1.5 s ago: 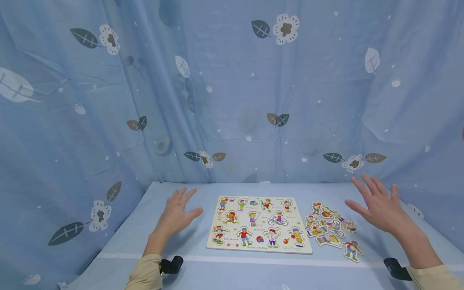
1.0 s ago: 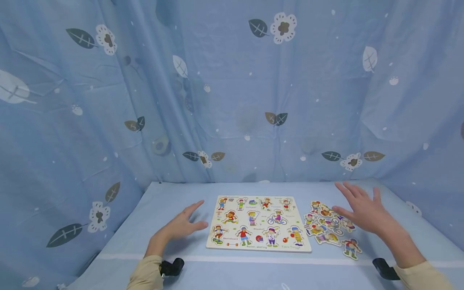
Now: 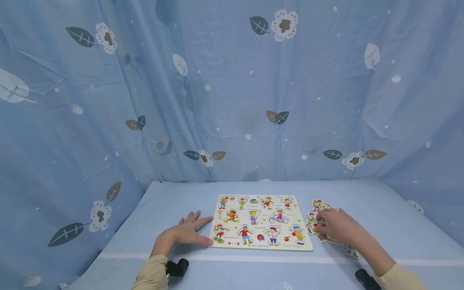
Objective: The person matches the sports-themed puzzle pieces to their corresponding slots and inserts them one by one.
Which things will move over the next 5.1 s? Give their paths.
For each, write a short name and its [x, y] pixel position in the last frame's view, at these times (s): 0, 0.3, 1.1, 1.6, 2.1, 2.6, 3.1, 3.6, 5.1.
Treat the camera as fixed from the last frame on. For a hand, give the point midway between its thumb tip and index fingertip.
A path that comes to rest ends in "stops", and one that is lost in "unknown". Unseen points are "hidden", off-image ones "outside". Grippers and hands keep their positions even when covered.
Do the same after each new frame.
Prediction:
basketball player puzzle piece: [318, 230] [319, 228] [318, 227] [317, 226] [305, 231] [300, 234] stops
right hand: [315, 228] [317, 231] [317, 229] [315, 228] [304, 231] [298, 240] [297, 240] [297, 239] [310, 230]

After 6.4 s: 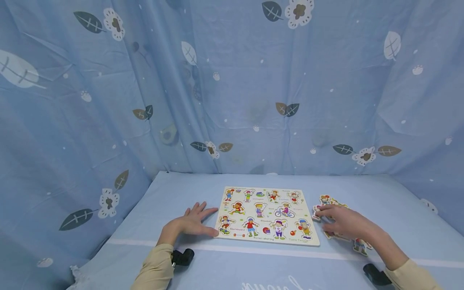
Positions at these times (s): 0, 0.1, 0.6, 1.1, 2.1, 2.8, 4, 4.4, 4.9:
green-shirted child puzzle piece: [318, 212] [318, 212] [317, 212] [317, 212] [294, 205] [260, 200] [250, 196] stops

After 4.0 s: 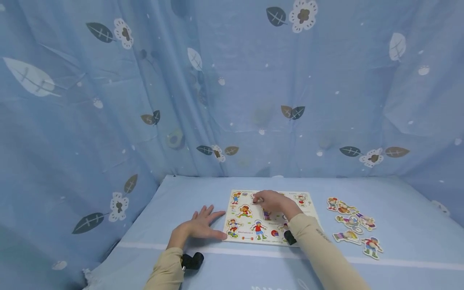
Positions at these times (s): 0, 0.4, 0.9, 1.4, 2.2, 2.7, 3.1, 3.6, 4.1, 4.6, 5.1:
red-capped child puzzle piece: [333, 204] [333, 204] [333, 204] [333, 204] [333, 204] [334, 203] [334, 203] [333, 202] [328, 202] [322, 203] [313, 202]
right hand: [253, 204] [253, 203] [255, 200] [280, 198] [322, 198] [329, 205] [330, 204] [329, 205] [324, 204] [318, 205] [308, 204]

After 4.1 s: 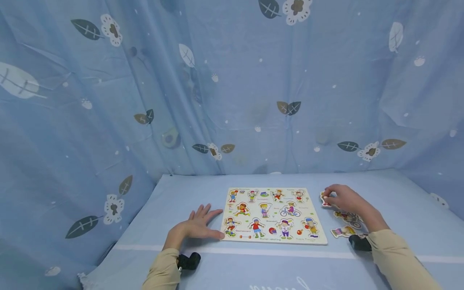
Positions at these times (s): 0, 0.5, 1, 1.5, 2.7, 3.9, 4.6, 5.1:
red-capped child puzzle piece: [326, 199] [319, 200] [311, 199] [280, 186] [234, 196] stops
right hand: [322, 201] [316, 202] [306, 201] [277, 186] [232, 198] [231, 195] [250, 195] [274, 195]

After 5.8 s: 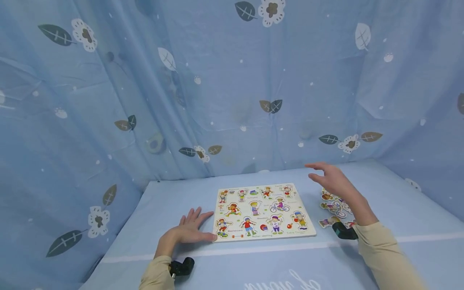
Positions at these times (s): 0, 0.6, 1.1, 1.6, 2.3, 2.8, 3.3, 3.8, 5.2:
orange runner puzzle piece: [328, 196] [328, 196] [328, 194] [329, 196] [328, 194] [325, 194] [322, 193] [317, 192] [261, 197]
right hand: [305, 172] [327, 189] [327, 195] [327, 197] [327, 194] [325, 195] [321, 194] [315, 193] [258, 197]

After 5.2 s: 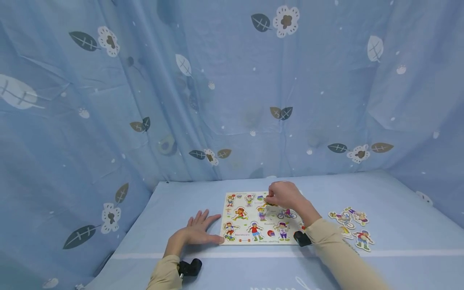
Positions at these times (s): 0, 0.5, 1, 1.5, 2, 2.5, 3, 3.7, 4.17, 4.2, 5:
orange runner puzzle piece: [269, 201] [246, 208] [239, 213] stops
right hand: [266, 202] [246, 206] [237, 213] [236, 210] [236, 211] [236, 211] [241, 214] [244, 213] [259, 220] [261, 221] [312, 190]

